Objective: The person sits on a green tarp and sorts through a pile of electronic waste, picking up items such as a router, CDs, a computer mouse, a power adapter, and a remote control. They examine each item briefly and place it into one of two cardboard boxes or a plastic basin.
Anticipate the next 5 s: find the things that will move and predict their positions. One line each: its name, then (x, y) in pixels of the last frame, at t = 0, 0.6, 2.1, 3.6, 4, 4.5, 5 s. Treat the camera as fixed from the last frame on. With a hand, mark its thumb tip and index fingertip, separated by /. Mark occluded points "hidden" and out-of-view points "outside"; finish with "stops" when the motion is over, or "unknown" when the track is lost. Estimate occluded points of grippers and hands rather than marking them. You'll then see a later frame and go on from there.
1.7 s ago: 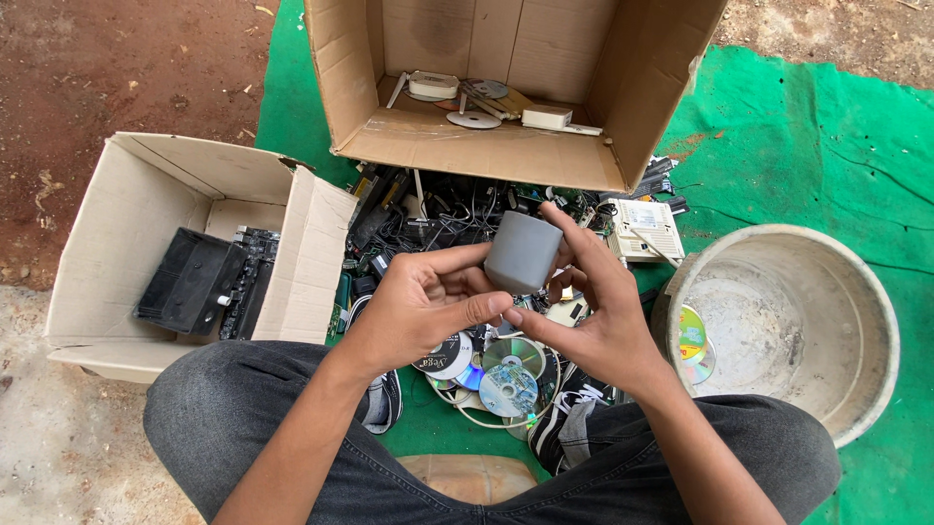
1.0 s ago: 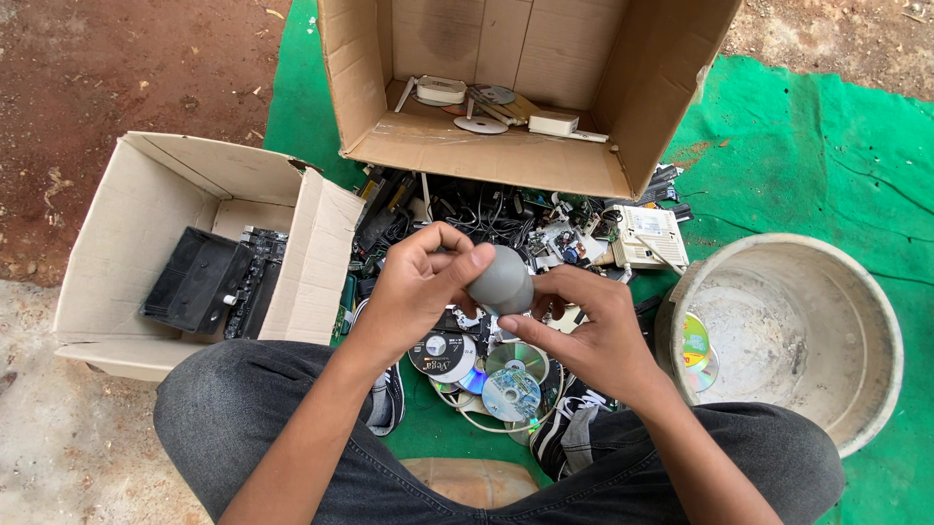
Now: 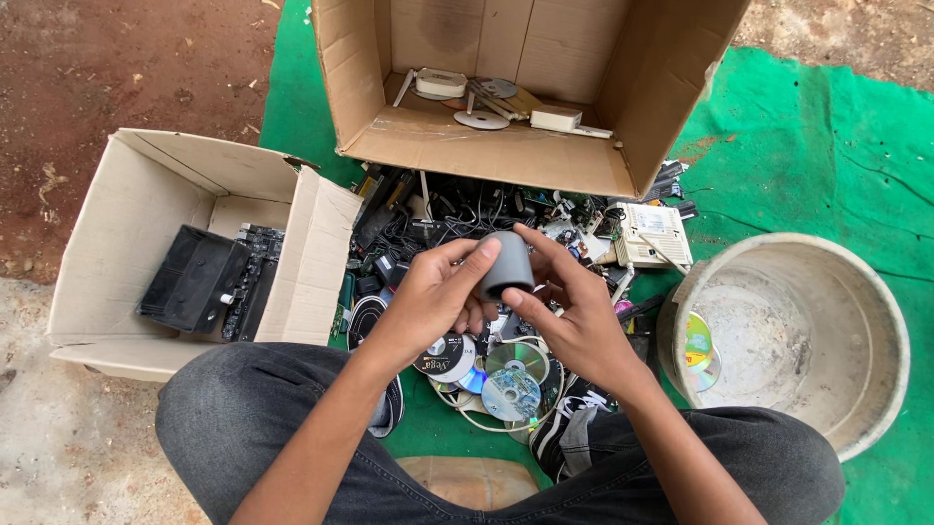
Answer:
gray cylindrical plastic device: (505, 264) (499, 175) (483, 73) stops
black power adapter with cord: hidden hidden hidden hidden (442, 239) (452, 247) (487, 294)
left hand: (492, 245)/(508, 262) (496, 181)/(471, 166) (477, 169)/(478, 159) (435, 237)/(446, 231) (424, 246)/(428, 222) (445, 260)/(452, 217) (488, 295)/(503, 235)
right hand: (506, 297)/(519, 230) (513, 174)/(500, 142) (505, 161)/(505, 147) (472, 248)/(465, 242) (446, 253)/(454, 234) (445, 257)/(460, 243) (507, 279)/(512, 278)

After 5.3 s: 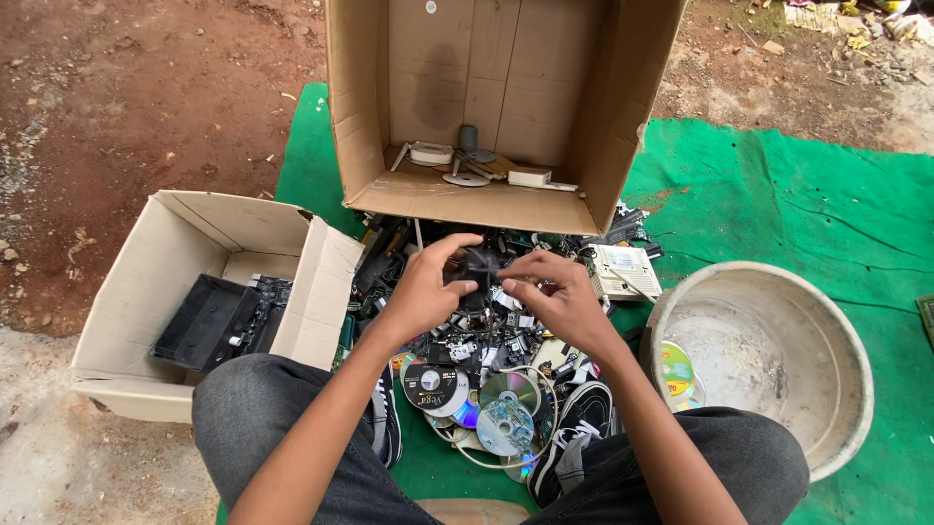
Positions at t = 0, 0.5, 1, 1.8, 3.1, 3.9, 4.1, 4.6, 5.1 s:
black power adapter with cord: (476, 273) (499, 275) (552, 237) (504, 259) (400, 239) (477, 296) (479, 297) (471, 268) (442, 259)
left hand: (473, 289)/(482, 241) (481, 293)/(472, 273) (466, 310)/(484, 263) (493, 281)/(498, 249) (406, 219)/(391, 212) (451, 262)/(475, 244) (463, 264)/(487, 238) (466, 277)/(478, 243) (407, 237)/(421, 212)
right hand: (500, 285)/(496, 269) (491, 295)/(484, 254) (533, 251)/(549, 223) (527, 284)/(506, 253) (470, 300)/(447, 281) (471, 323)/(472, 333) (504, 300)/(513, 324) (511, 283)/(498, 275) (469, 304)/(465, 316)

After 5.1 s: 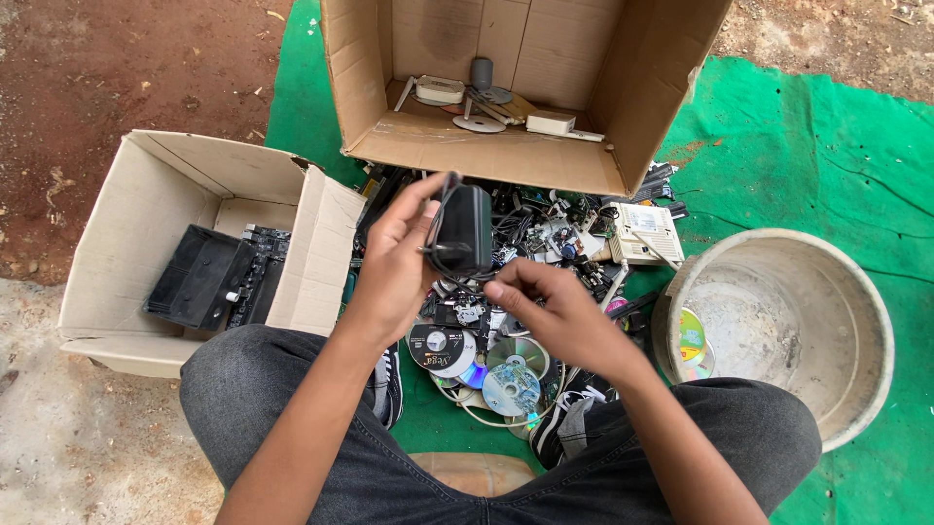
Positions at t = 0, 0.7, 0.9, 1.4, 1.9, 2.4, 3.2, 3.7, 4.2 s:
black power adapter with cord: (463, 229) (472, 231) (452, 209) (507, 321) (467, 228) (475, 224) (506, 189) (513, 164) (502, 144)
left hand: (422, 202)/(439, 172) (449, 217)/(458, 186) (425, 198)/(426, 173) (508, 297)/(531, 262) (449, 209)/(454, 179) (435, 201)/(444, 177) (486, 159)/(493, 133) (500, 138)/(501, 129) (512, 140)/(507, 129)
right hand: (493, 283)/(486, 294) (495, 315)/(471, 342) (497, 319)/(492, 292) (553, 300)/(581, 301) (496, 339)/(469, 340) (477, 327)/(484, 288) (515, 154)/(518, 126) (518, 134)/(521, 137) (535, 123)/(530, 130)

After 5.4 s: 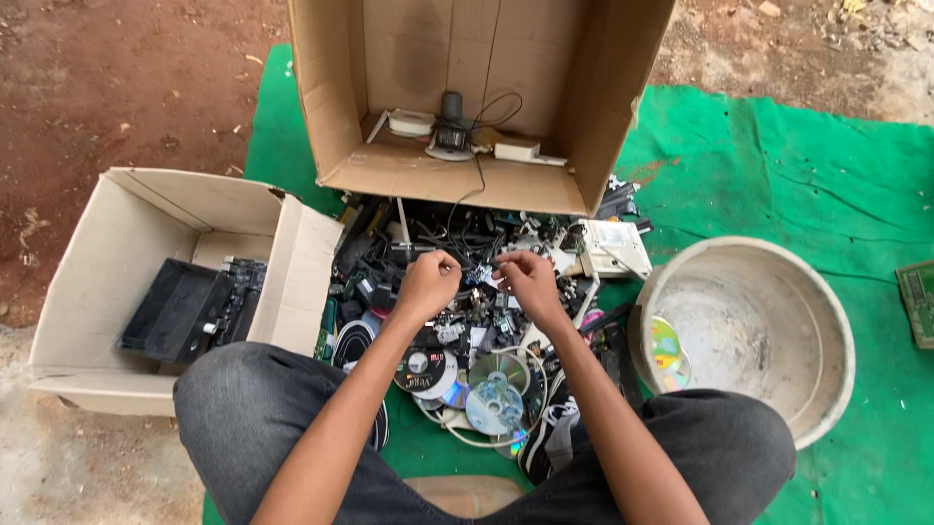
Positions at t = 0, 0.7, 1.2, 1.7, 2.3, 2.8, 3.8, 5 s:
black Vega CD: (419, 365) (419, 365) (419, 365) (419, 365) (419, 365) (409, 362) (433, 278) (479, 307)
left hand: (457, 273)/(466, 271) (449, 266)/(453, 266) (440, 255)/(448, 256) (458, 228)/(468, 223) (411, 346)/(414, 345) (401, 361)/(391, 354) (391, 281)/(394, 266) (441, 272)/(437, 261)
right hand: (502, 264)/(495, 257) (458, 244)/(461, 238) (506, 133)/(501, 130) (476, 203)/(470, 196) (422, 345)/(422, 343) (420, 402)/(413, 367) (416, 335)/(441, 249) (533, 274)/(528, 259)

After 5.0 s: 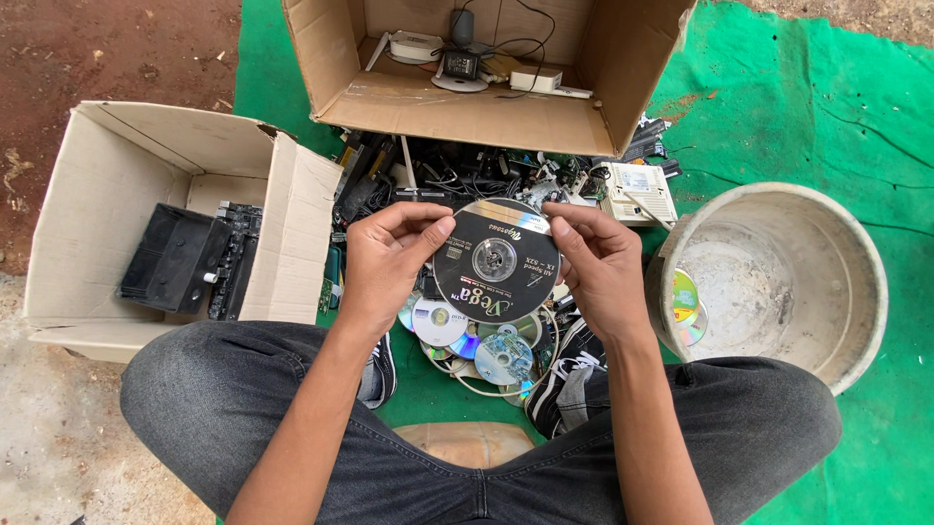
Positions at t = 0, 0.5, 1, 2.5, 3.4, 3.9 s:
black Vega CD: (495, 260) (491, 234) (464, 252) (433, 92) (409, 68) (409, 68)
left hand: (452, 220)/(448, 207) (443, 233)/(452, 226) (423, 208)/(421, 195) (416, 107)/(400, 92) (420, 93)/(420, 88) (428, 187)/(440, 176)
right hand: (557, 223)/(550, 205) (564, 207)/(523, 222) (520, 231)/(519, 206) (468, 99)/(468, 77) (464, 88)/(459, 78) (465, 186)/(454, 173)

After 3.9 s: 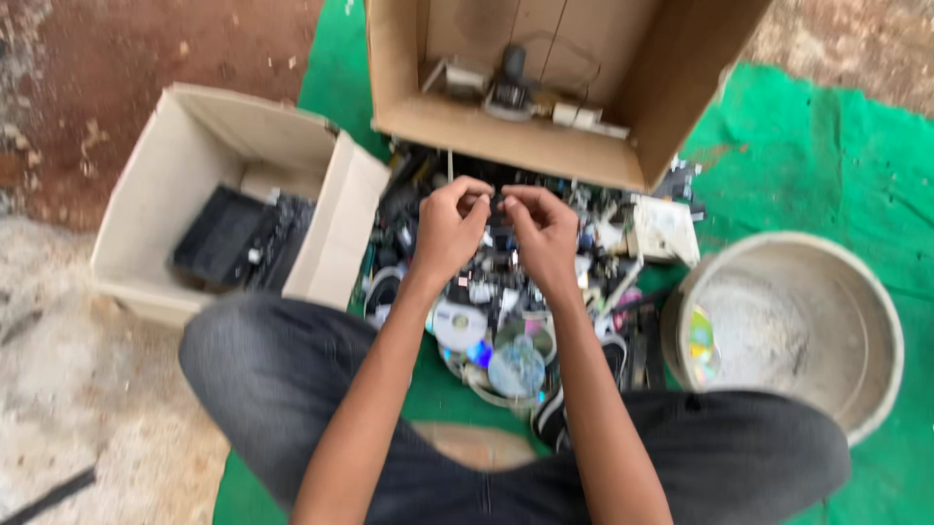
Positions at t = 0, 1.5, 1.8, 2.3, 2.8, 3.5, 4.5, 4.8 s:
small metal and circuit board component: hidden (479, 304) (486, 270) (550, 206) (575, 232) (566, 236) stops
left hand: (479, 197)/(490, 189) (479, 306)/(464, 292) (482, 277)/(475, 261) (540, 201)/(528, 175) (563, 245)/(563, 209) (551, 214)/(564, 225) (555, 238)/(559, 209) (546, 212)/(550, 218)
right hand: (513, 200)/(505, 188) (480, 313)/(483, 294) (481, 283)/(486, 261) (550, 230)/(567, 187) (587, 252)/(594, 223) (584, 254)/(587, 230) (600, 236)/(587, 226) (572, 250)/(567, 232)

